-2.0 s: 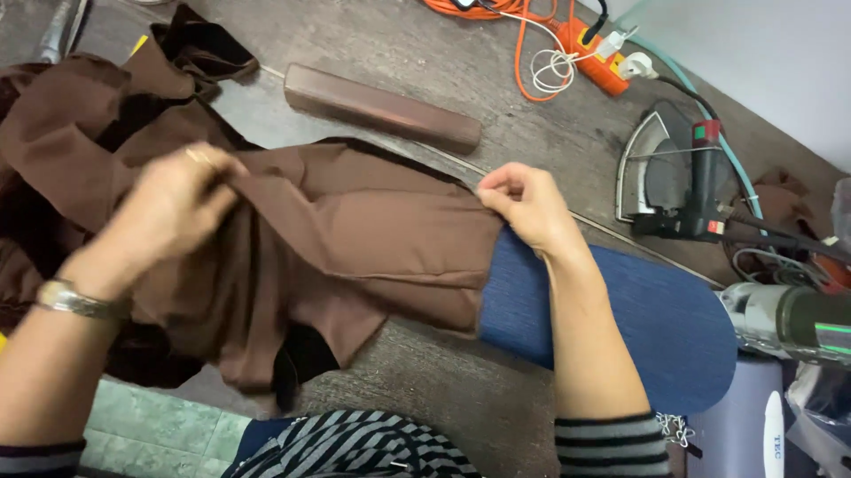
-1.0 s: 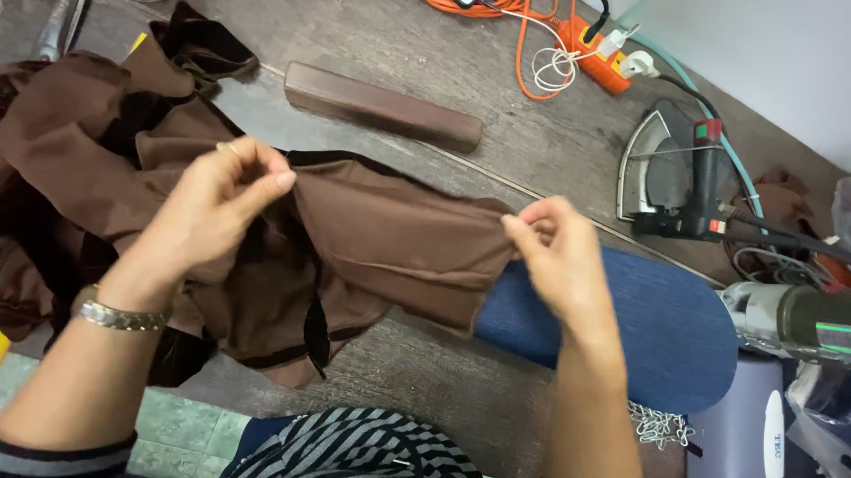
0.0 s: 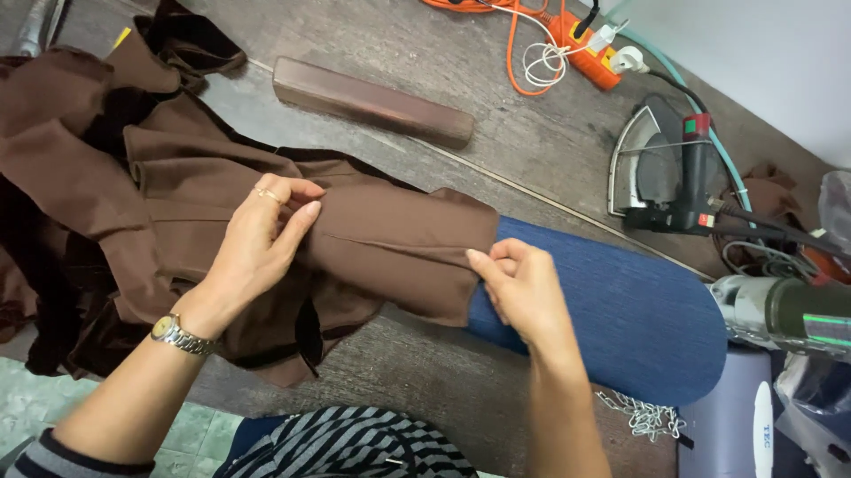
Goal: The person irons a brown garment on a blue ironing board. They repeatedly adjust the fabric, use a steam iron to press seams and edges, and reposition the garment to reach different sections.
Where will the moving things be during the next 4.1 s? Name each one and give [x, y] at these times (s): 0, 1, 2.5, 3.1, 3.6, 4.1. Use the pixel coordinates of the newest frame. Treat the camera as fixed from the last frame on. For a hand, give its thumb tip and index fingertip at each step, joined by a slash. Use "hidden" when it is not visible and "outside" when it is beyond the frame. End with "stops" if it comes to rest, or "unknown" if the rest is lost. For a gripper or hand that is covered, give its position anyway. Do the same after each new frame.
brown garment: [219, 232] [220, 229] [225, 220] [238, 212] [295, 198] [308, 182]
left hand: [315, 207]/[320, 194] [297, 208]/[283, 214] [348, 193]/[366, 166] [423, 288]/[461, 255] [459, 280]/[482, 237] [466, 269]/[486, 242]
right hand: [473, 254]/[481, 265] [476, 257]/[486, 273] [483, 251]/[469, 219] [474, 257]/[474, 217] [707, 192]/[719, 174] [687, 125]/[676, 156]

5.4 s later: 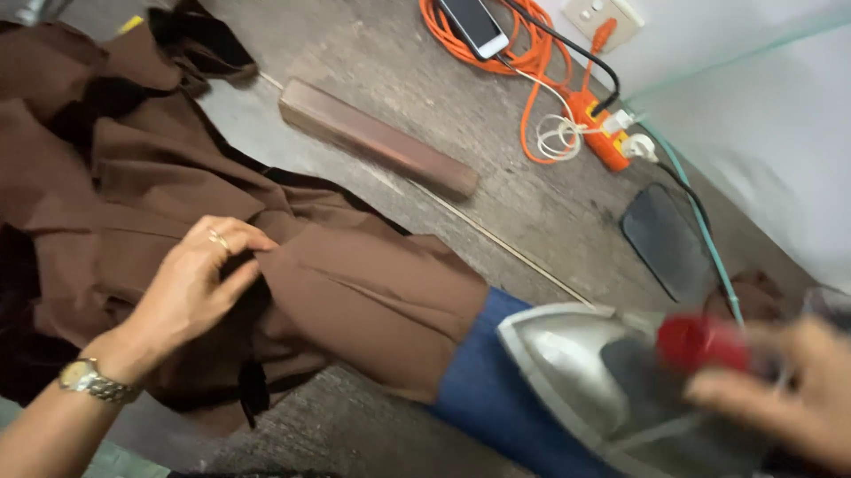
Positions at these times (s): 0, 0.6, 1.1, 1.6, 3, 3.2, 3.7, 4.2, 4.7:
brown garment: [199, 212] [286, 269] hidden hidden [163, 227] [159, 229] [152, 238] [162, 221] [127, 234]
steam iron with red knob: [645, 392] [658, 251] [648, 264] [623, 247] [532, 366] [547, 364] [492, 339] [497, 344] [513, 350]
right hand: [691, 389]/[699, 362] [697, 269]/[700, 237] [663, 280]/[691, 259] [644, 256]/[663, 246] [536, 366]/[572, 383] [551, 361]/[596, 388] [492, 349]/[536, 359] [499, 359]/[540, 360] [520, 368]/[555, 367]

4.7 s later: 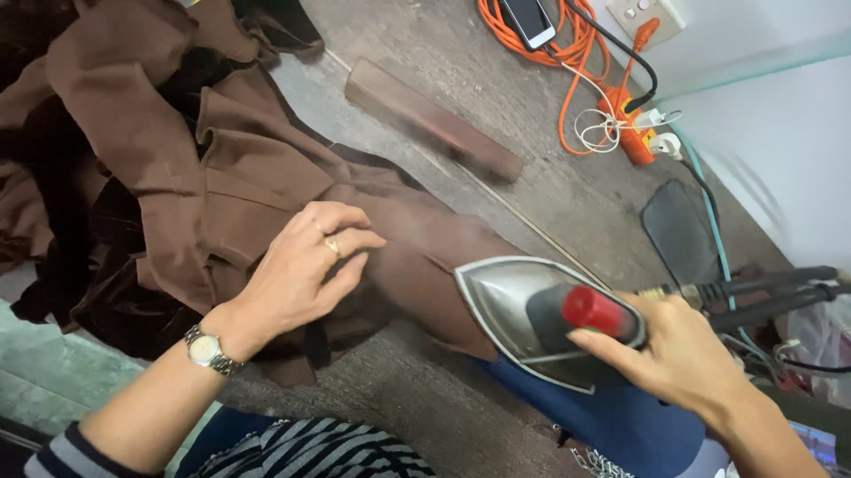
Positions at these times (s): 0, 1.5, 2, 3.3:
steam iron with red knob: [561, 323] [531, 313] [598, 338] [527, 300]
left hand: [358, 251]/[378, 240] [359, 243]/[353, 243] [353, 242]/[350, 242] [373, 280]/[384, 211]
right hand: [575, 337]/[603, 338] [536, 325]/[570, 320] [607, 340]/[637, 355] [533, 301]/[571, 317]

